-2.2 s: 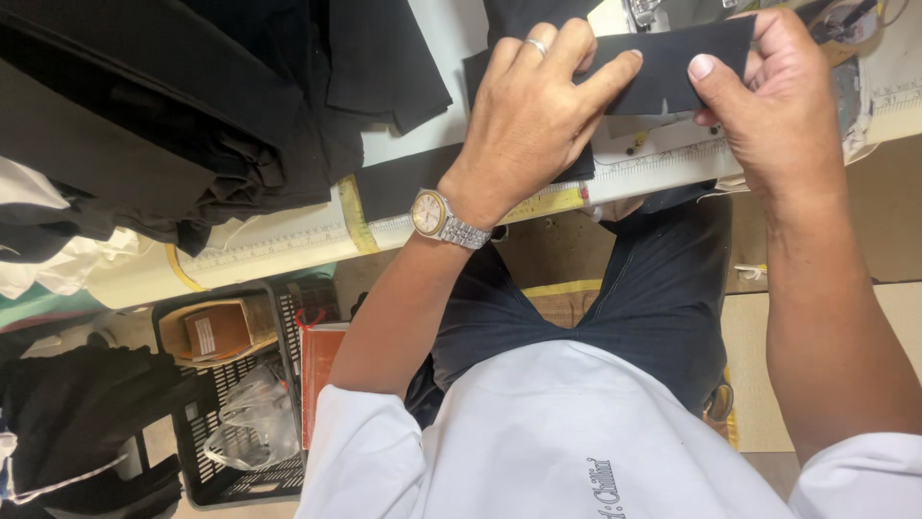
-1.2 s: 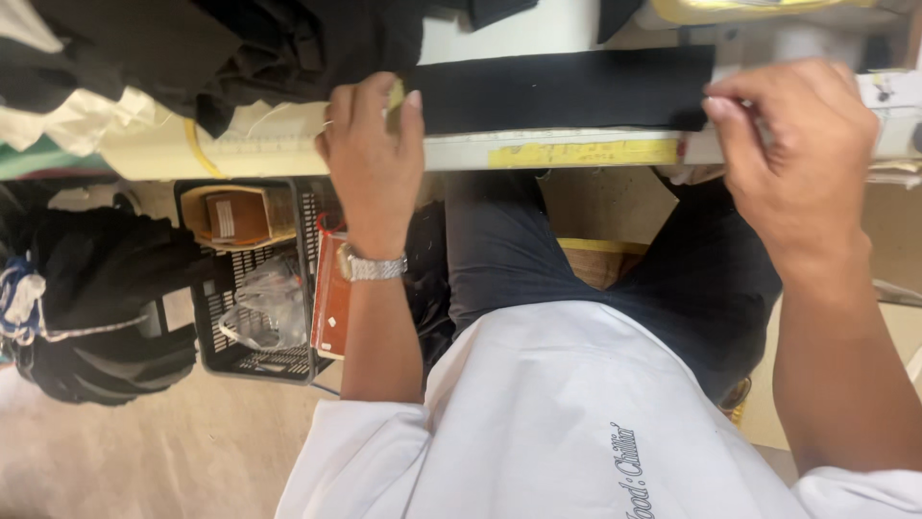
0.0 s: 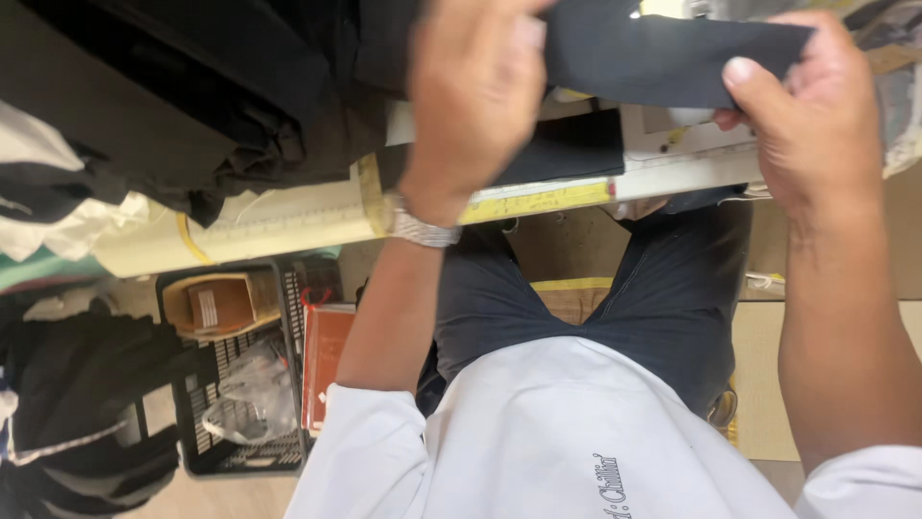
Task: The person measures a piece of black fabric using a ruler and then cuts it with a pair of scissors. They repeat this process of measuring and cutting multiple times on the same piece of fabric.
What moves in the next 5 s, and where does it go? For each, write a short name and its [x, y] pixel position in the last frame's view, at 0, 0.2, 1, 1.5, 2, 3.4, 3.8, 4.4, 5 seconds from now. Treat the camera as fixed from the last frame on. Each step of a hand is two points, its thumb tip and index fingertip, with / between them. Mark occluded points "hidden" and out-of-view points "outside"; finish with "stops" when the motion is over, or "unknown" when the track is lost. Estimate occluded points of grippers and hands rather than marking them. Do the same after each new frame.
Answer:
black fabric strip: [634, 61] [692, 58] hidden hidden hidden hidden hidden hidden hidden
black fabric strip: [547, 150] [547, 150] [547, 150] [474, 158] [443, 138] [720, 35] hidden hidden hidden
black fabric strip: hidden hidden hidden hidden hidden [449, 165] [449, 165] [469, 162] [470, 162]
left hand: [519, 42]/[533, 11] [652, 67]/[688, 43] [435, 133]/[433, 108] [385, 176]/[384, 175] [402, 118]/[413, 125] [656, 32]/[680, 16] [587, 65]/[580, 70] [420, 175]/[422, 162] [383, 175]/[377, 173]
right hand: [731, 65]/[763, 31] [749, 50]/[776, 28] [725, 104]/[739, 97] [580, 147]/[590, 134] [670, 127]/[675, 121] [771, 4]/[782, 28] [772, 33]/[800, 87] [568, 151]/[576, 157] [591, 145]/[594, 138]

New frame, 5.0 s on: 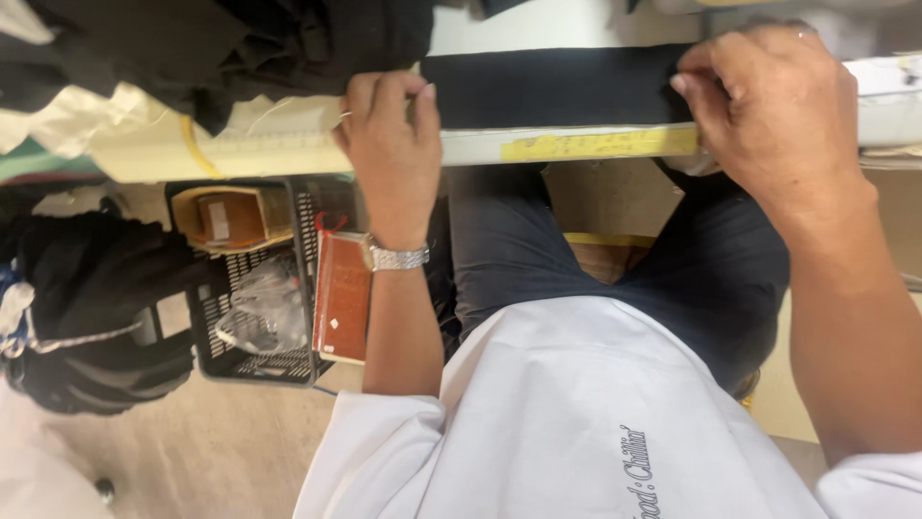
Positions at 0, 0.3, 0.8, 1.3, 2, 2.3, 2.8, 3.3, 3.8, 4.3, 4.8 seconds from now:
black fabric strip: [555, 88] [549, 92] [732, 91] outside hidden hidden outside outside [907, 150] [888, 147] outside
left hand: [428, 96]/[420, 92] [437, 102]/[441, 102] [616, 122]/[631, 139] outside outside outside [896, 98]/[896, 109] [827, 116]/[766, 140] [777, 139]/[734, 158] [767, 117]/[745, 122] outside
right hand: [687, 81]/[695, 72] [679, 88]/[693, 72] [738, 92]/[742, 60] outside outside outside outside/[918, 93] [873, 76]/[878, 93] [870, 81]/[841, 100] [878, 78]/[847, 94] outside

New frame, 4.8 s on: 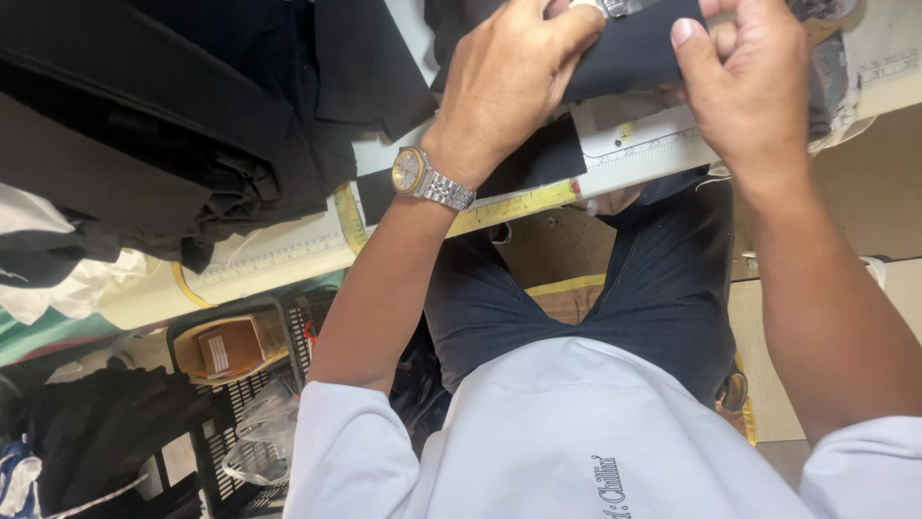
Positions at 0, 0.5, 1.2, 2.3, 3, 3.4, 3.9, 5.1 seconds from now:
black fabric strip: [627, 55] [621, 31] hidden hidden hidden hidden hidden hidden
black fabric strip: [519, 161] [519, 161] [500, 173] [619, 30] outside outside outside hidden
stack of black fabric strips: [367, 65] [367, 65] [367, 65] [367, 65] [367, 65] [367, 65] outside [675, 180]
left hand: [589, 34]/[582, 36] [583, 48]/[585, 43] [490, 160]/[487, 155] [584, 32]/[590, 2] [512, 28]/outside unknown
right hand: [685, 23]/[689, 23] outside [546, 151]/[537, 120] outside [678, 58]/[704, 38] [653, 81]/[665, 63] [641, 75]/[652, 56] [670, 188]/[685, 134]

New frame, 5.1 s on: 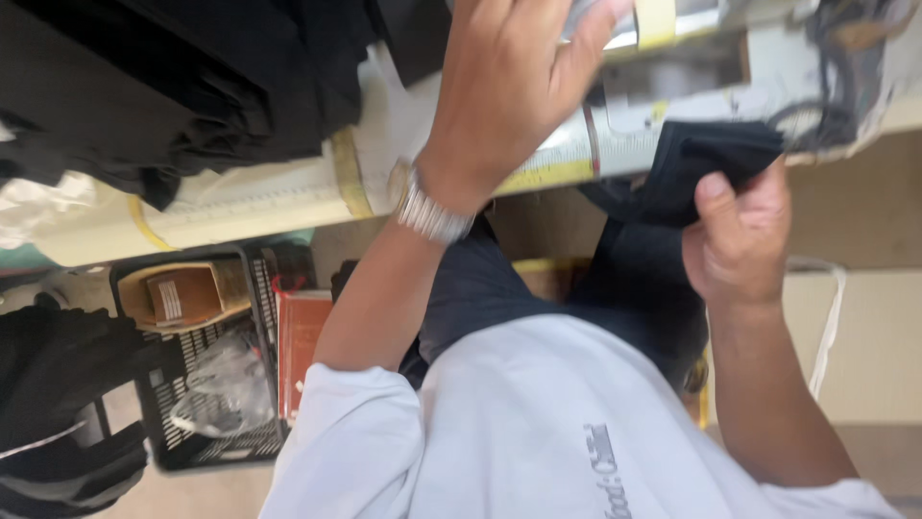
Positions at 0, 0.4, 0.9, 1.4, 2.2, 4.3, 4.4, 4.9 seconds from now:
stack of black fabric strips: [699, 170] [606, 216] [593, 224] [587, 229] [598, 220] [481, 128] [489, 124] [499, 129]
right hand: [705, 180]/[728, 123] [603, 226]/[610, 210] [591, 229]/[599, 219] [588, 241]/[612, 199] [597, 229]/[628, 195] [581, 136]/[567, 114] [588, 138]/[569, 116] [864, 221]/[865, 220]

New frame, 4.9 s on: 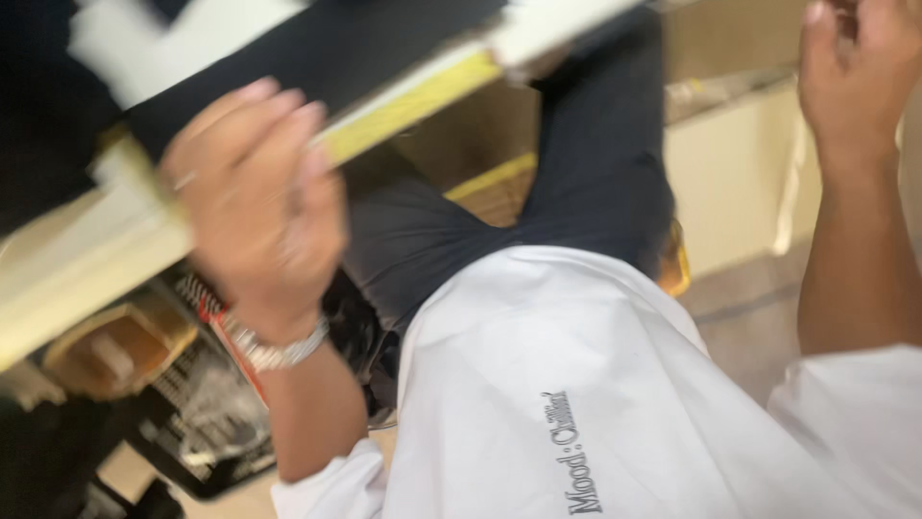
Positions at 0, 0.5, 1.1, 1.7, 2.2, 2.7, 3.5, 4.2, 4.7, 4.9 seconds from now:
stack of black fabric strips: [331, 58] [399, 13] [201, 95] [194, 132] [187, 142] [165, 146] [197, 104] [219, 82] [155, 161] [155, 161]
dark-handled scissors: hidden hidden [715, 206] [554, 175] [541, 167] [509, 122] [490, 107] [487, 114] [680, 226] hidden
left hand: [311, 143]/[313, 114] [362, 100]/[358, 83] [364, 77]/[370, 62] [375, 76]/[372, 46] [343, 52]/[364, 29] [330, 55]/[362, 58] [361, 53]/[374, 57] [366, 48]/[380, 55] [222, 139]/[190, 112] [122, 180]/[79, 169]
right hand: [823, 24]/[824, 21] [661, 231]/[670, 205] [690, 240]/[703, 209] [561, 255]/[515, 209] [527, 251]/[495, 200] [484, 213]/[463, 153] [445, 190]/[438, 124] [479, 199]/[455, 151] [665, 241]/[682, 220] [678, 216]/[683, 211]

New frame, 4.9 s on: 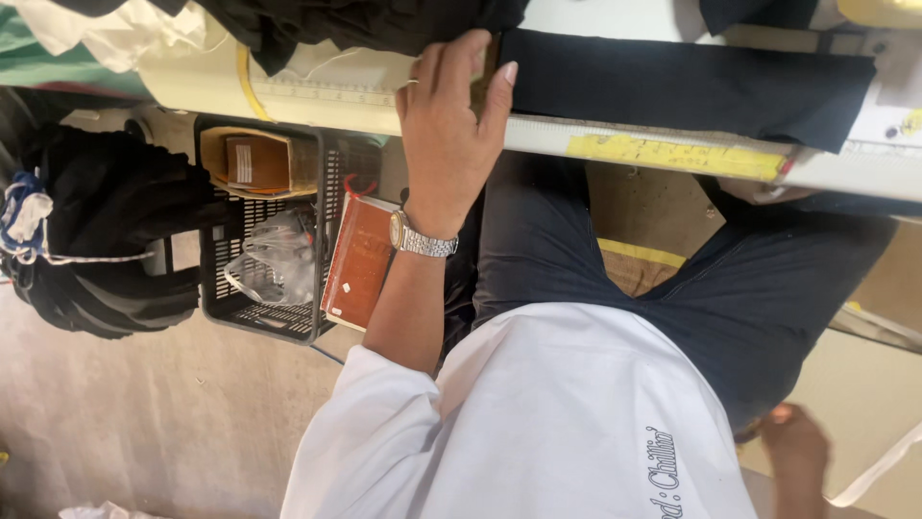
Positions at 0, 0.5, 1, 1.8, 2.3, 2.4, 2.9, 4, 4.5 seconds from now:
black fabric strip: [677, 84] [686, 87] [683, 85] outside outside outside hidden hidden hidden
black fabric strip: hidden hidden hidden [646, 78] [646, 78] [646, 78] [706, 90] [689, 83] [668, 84]
left hand: [514, 72]/[495, 46] [516, 79]/[513, 72] [528, 78]/[524, 69] outside outside outside [529, 70]/[509, 32] [524, 76]/[507, 47] [505, 80]/[521, 74]
right hand: [784, 407]/[789, 407] [798, 113]/[803, 106] [788, 122]/[813, 77] outside outside outside [827, 116]/[835, 108] [907, 128]/outside [790, 97]/[806, 82]

